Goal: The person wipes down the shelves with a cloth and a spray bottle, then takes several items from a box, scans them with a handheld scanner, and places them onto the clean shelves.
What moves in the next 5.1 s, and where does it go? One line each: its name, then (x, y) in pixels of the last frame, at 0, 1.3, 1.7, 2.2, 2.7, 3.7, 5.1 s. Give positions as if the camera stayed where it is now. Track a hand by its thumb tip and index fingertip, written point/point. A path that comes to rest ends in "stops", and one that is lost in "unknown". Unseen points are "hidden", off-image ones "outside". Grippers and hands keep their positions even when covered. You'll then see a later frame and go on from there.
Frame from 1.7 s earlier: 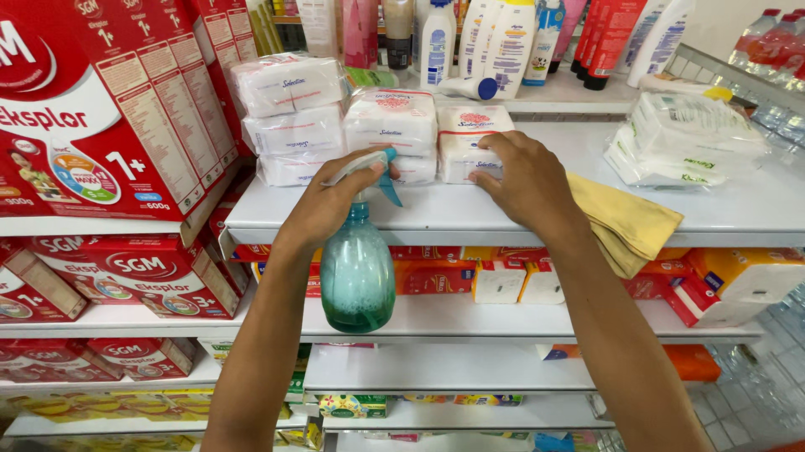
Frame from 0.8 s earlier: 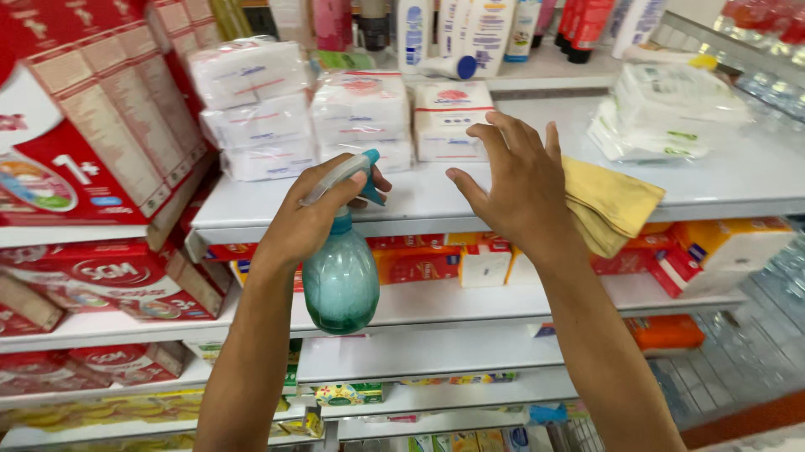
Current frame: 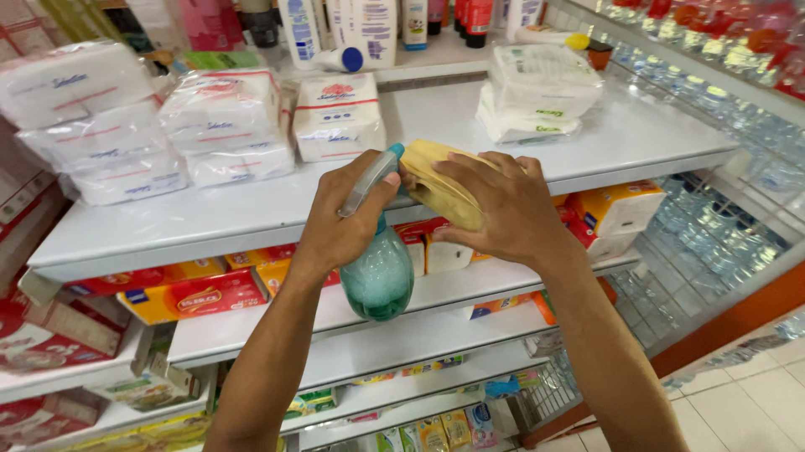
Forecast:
teal spray bottle: (376, 267) (59, 392) (52, 387) (79, 382) (78, 387) (94, 405) (83, 415)
yellow cloth: (443, 180) (122, 221) (20, 240) (82, 235) (50, 254) (100, 232) (57, 257)
left hand: (390, 178)/(398, 181) (15, 275)/(55, 281) outside outside/(29, 286) outside/(26, 291) outside/(0, 284) (35, 349)/(66, 335)
right hand: (443, 232)/(447, 170) (158, 245)/(137, 213) (70, 278)/(16, 235) (95, 268)/(52, 237) (61, 281)/(22, 241) (75, 284)/(14, 255) (65, 287)/(30, 244)

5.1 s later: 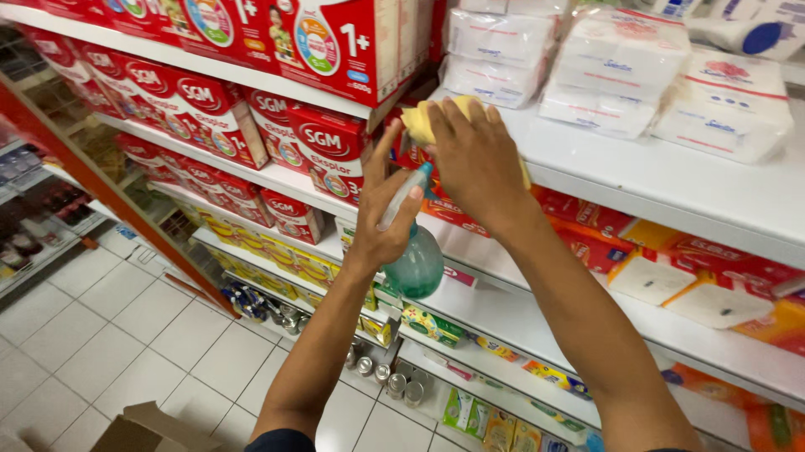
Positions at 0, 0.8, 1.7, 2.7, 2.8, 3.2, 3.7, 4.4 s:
teal spray bottle: (414, 257) (458, 258) (515, 280) (582, 314) (600, 322) (708, 359) (799, 390) outside
yellow cloth: (455, 126) (533, 148) (631, 157) (785, 204) (785, 200) outside outside outside
left hand: (417, 191)/(424, 190) (482, 191)/(486, 175) (557, 225)/(561, 208) (662, 271)/(660, 251) (686, 277)/(681, 255) (803, 310)/(800, 284) outside outside
right hand: (433, 151)/(436, 105) (504, 172)/(524, 124) (592, 173)/(618, 141) (732, 215)/(763, 192) (721, 219)/(740, 190) outside outside outside

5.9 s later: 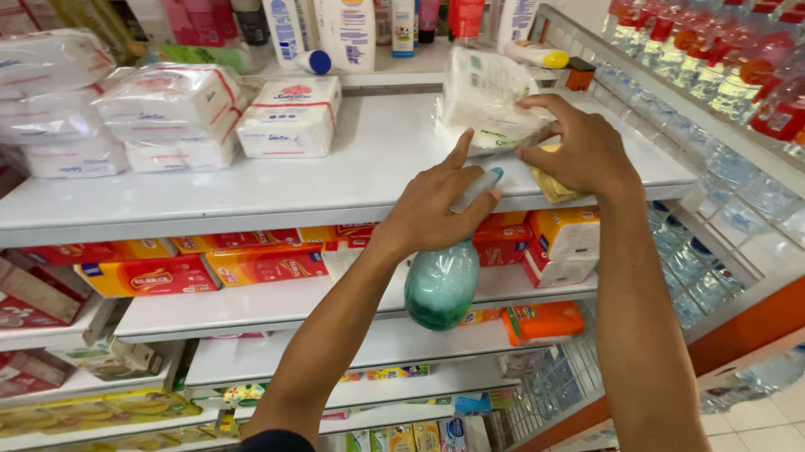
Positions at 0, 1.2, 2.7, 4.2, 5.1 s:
teal spray bottle: (441, 279) (323, 336) (403, 279) (561, 252) (440, 255)
yellow cloth: (553, 180) (386, 212) (530, 129) (712, 82) (440, 136)
white Kharisma cotton packs with green lettering: (493, 100) (283, 151) stops
left hand: (495, 198)/(490, 183) (352, 286)/(354, 261) (444, 197)/(434, 198) (602, 158)/(583, 175) (456, 158)/(452, 153)
right hand: (518, 158)/(524, 103) (374, 221)/(377, 159) (549, 135)/(545, 128) (732, 93)/(705, 103) (455, 166)/(441, 146)

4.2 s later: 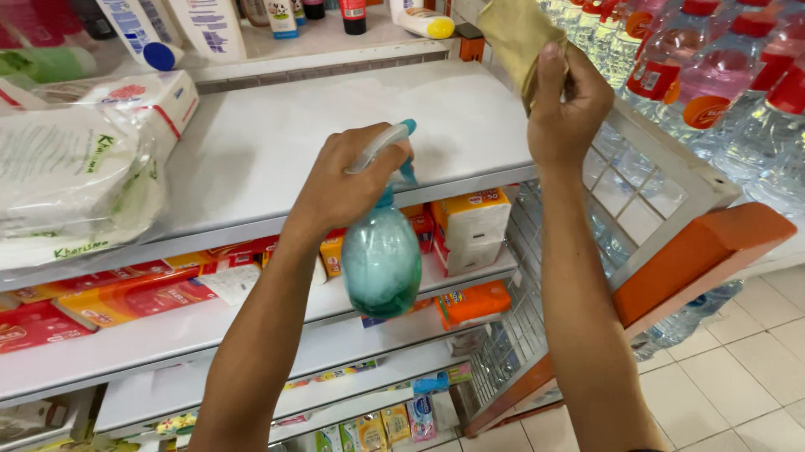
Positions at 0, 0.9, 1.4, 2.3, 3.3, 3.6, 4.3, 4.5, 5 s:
teal spray bottle: (381, 257) (231, 285) (232, 279) (207, 292) (298, 272) (301, 276) (306, 273) (301, 272) (300, 274)
yellow cloth: (522, 44) (244, 137) (261, 154) (325, 131) (465, 88) (350, 118) (365, 128) (381, 143) (424, 120)
left hand: (403, 147)/(400, 165) (216, 172)/(227, 163) (200, 166)/(201, 155) (225, 210)/(231, 180) (309, 203)/(313, 179) (313, 204)/(317, 176) stops
right hand: (539, 56)/(524, 68) (266, 170)/(255, 147) (283, 177)/(269, 155) (352, 152)/(349, 135) (479, 107)/(485, 103) (368, 147)/(369, 137) (379, 159)/(383, 139) (407, 173)/(400, 148) (426, 151)/(430, 139)

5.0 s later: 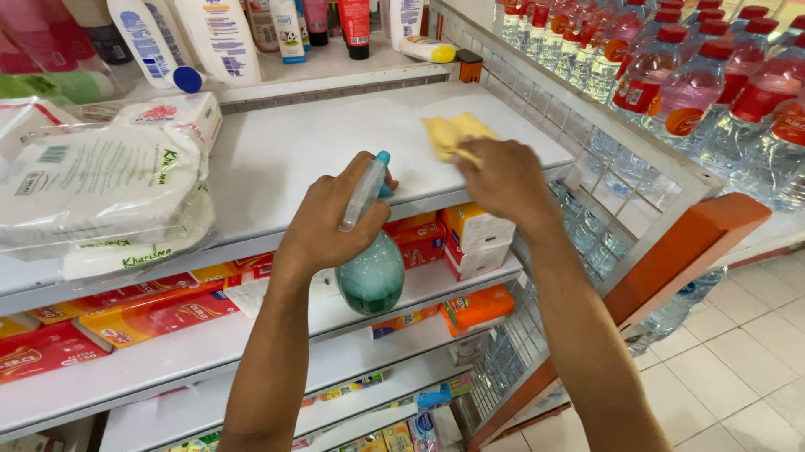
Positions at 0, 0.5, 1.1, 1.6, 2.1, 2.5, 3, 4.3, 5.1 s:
teal spray bottle: (370, 269) (323, 290) (266, 317) (284, 309) (308, 352) outside outside (463, 293) (481, 330)
yellow cloth: (458, 136) (407, 136) (252, 165) (324, 179) (329, 226) (282, 326) (97, 366) (502, 206) (503, 243)
white Kharisma cotton packs with green lettering: (107, 195) (107, 195) (107, 195) (107, 195) (107, 195) (107, 195) (107, 195) (514, 75) (535, 78)
left hand: (384, 207)/(387, 180) (328, 234)/(331, 202) (253, 257)/(246, 226) (261, 257)/(253, 230) (301, 305)/(300, 276) (297, 413)/(305, 376) (31, 436)/(31, 397) (483, 197)/(487, 143) (484, 271)/(495, 251)
right hand: (461, 162)/(462, 153) (427, 155)/(425, 139) (270, 204)/(261, 180) (366, 207)/(350, 187) (361, 271)/(341, 245) (318, 368)/(294, 337) (162, 293)/(164, 207) (531, 126)/(562, 76) (536, 214)/(522, 194)

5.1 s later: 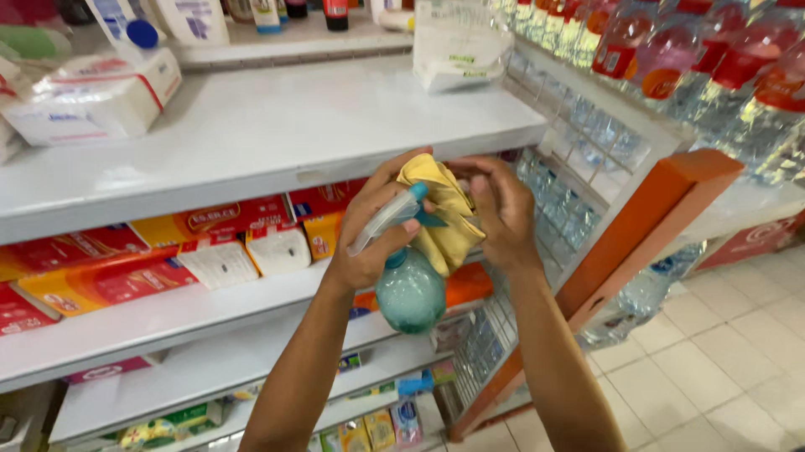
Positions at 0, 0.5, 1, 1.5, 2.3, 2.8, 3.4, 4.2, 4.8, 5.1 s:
teal spray bottle: (410, 289) (368, 421) outside outside outside outside outside (78, 408) (78, 380) (78, 380)
yellow cloth: (443, 211) (427, 387) outside outside outside outside (149, 381) stops
left hand: (412, 230)/(425, 212) (409, 404)/(419, 395) outside outside outside outside outside (150, 443)/(156, 441) outside/(151, 439) outside
right hand: (471, 180)/(462, 164) (467, 398)/(471, 394) outside outside outside (299, 449)/(311, 436) outside/(218, 451) (183, 424)/(205, 404) (229, 449)/(229, 445) outside

